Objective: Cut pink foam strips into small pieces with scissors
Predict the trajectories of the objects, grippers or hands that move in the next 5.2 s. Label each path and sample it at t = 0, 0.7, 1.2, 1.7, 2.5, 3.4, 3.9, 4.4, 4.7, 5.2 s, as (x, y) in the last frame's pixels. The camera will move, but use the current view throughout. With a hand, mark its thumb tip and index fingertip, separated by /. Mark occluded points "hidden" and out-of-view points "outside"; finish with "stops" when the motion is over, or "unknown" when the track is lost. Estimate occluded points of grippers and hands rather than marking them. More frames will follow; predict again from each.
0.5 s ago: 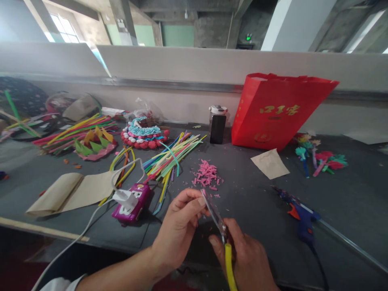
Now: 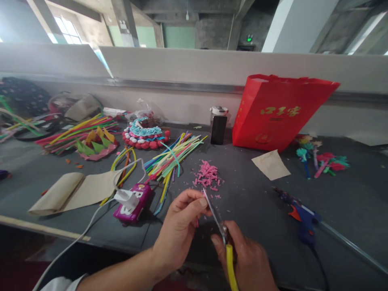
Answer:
yellow and red handled scissors: (227, 241) (227, 237) (227, 238) (229, 237) (231, 238) (253, 226) (257, 227) (246, 226) (231, 236) (244, 239)
small pink foam strip: hidden hidden hidden hidden (220, 256) (220, 256) (218, 235) (215, 215) (205, 201) (223, 229)
left hand: (205, 200)/(204, 202) (206, 198)/(203, 202) (206, 199)/(203, 202) (205, 198)/(204, 201) (206, 201)/(206, 205) (212, 218)/(219, 219) (224, 273)/(220, 272) (212, 220)/(214, 222) (206, 199)/(203, 199) (223, 238)/(220, 232)
right hand: (217, 238)/(220, 236) (215, 236)/(222, 232) (217, 235)/(221, 234) (215, 236)/(220, 230) (218, 238)/(221, 237) (237, 217)/(234, 219) (237, 217)/(236, 222) (229, 218)/(230, 221) (216, 235)/(222, 226) (226, 228)/(225, 228)

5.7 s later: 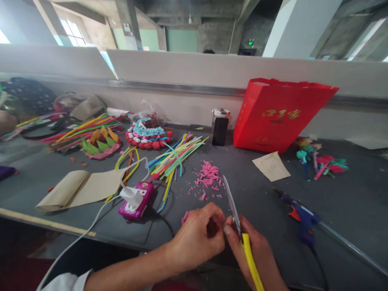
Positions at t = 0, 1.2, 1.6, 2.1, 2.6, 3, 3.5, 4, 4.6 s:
yellow and red handled scissors: (242, 238) (229, 241) (228, 242) (228, 243) (229, 243) (242, 237) (244, 233) (248, 232) (237, 236)
small pink foam strip: (224, 227) (208, 195) (208, 195) (208, 195) (207, 195) (218, 208) (222, 218) (226, 228) (212, 199)
left hand: (222, 232)/(224, 230) (210, 200)/(207, 203) (210, 200)/(207, 203) (209, 200)/(207, 203) (210, 200)/(207, 202) (218, 212)/(215, 214) (219, 231)/(223, 238) (222, 229)/(225, 233) (212, 204)/(209, 207)
right hand: (227, 225)/(225, 229) (215, 240)/(220, 232) (216, 240)/(220, 235) (214, 243)/(219, 235) (216, 242)/(220, 240) (225, 229)/(224, 232) (226, 225)/(223, 233) (231, 225)/(227, 229) (222, 229)/(224, 232)

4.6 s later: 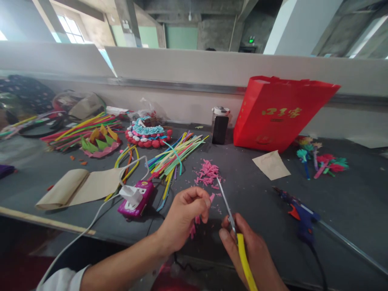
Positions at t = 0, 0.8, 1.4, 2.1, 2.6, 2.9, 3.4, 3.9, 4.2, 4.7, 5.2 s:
yellow and red handled scissors: (236, 234) (226, 241) (226, 242) (226, 243) (225, 243) (227, 246) (229, 243) (230, 241) (229, 242) (230, 239) (227, 237)
small pink foam strip: (212, 198) (207, 194) (207, 194) (207, 195) (208, 194) (211, 197) (217, 210) (221, 216) (219, 213) (219, 211) (207, 195)
left hand: (212, 202)/(209, 206) (207, 199)/(204, 202) (206, 200)/(205, 203) (208, 201)/(206, 205) (209, 201)/(207, 205) (211, 203)/(209, 207) (216, 209)/(215, 216) (222, 217)/(217, 221) (220, 215)/(217, 220) (218, 214)/(215, 221) (207, 200)/(205, 206)
right hand: (221, 228)/(224, 230) (214, 238)/(219, 230) (216, 238)/(219, 235) (214, 242)/(219, 235) (213, 244)/(219, 233) (213, 244)/(219, 235) (214, 242)/(221, 230) (213, 241)/(221, 230) (213, 244)/(220, 229) (218, 238)/(221, 232) (215, 240)/(219, 221)

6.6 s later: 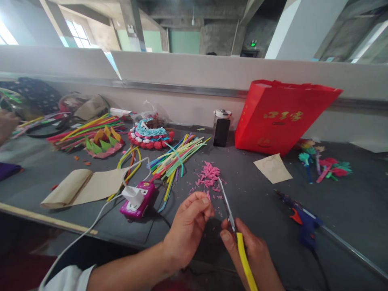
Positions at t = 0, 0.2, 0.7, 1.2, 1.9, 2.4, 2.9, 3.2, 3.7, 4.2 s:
yellow and red handled scissors: (236, 233) (236, 235) (250, 228) (268, 233) (264, 227) (264, 226) (261, 225) (261, 223) (257, 221) (258, 221)
pile of pink foam clippings: (209, 175) (209, 175) (209, 175) (209, 175) (209, 175) (209, 175) (209, 175) (212, 179) (212, 180) (217, 199)
left hand: (207, 198)/(206, 206) (207, 197)/(205, 205) (209, 183)/(208, 183) (208, 185)/(206, 183) (214, 184)/(212, 177) (203, 182)/(202, 176) unknown
right hand: (225, 230)/(223, 231) (224, 235)/(224, 230) (237, 224)/(235, 216) (254, 225)/(249, 214) (250, 222)/(247, 211) (251, 222)/(247, 211) (248, 221)/(245, 211) (249, 219)/(245, 209) (243, 217)/(242, 208) (243, 216)/(243, 206)

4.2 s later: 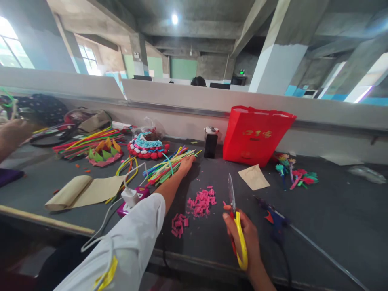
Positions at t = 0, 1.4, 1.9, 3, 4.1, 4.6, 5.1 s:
yellow and red handled scissors: (236, 218) (235, 220) (236, 219) outside outside outside outside
right hand: (223, 214)/(225, 207) (223, 215)/(225, 210) (223, 217)/(225, 210) outside outside unknown

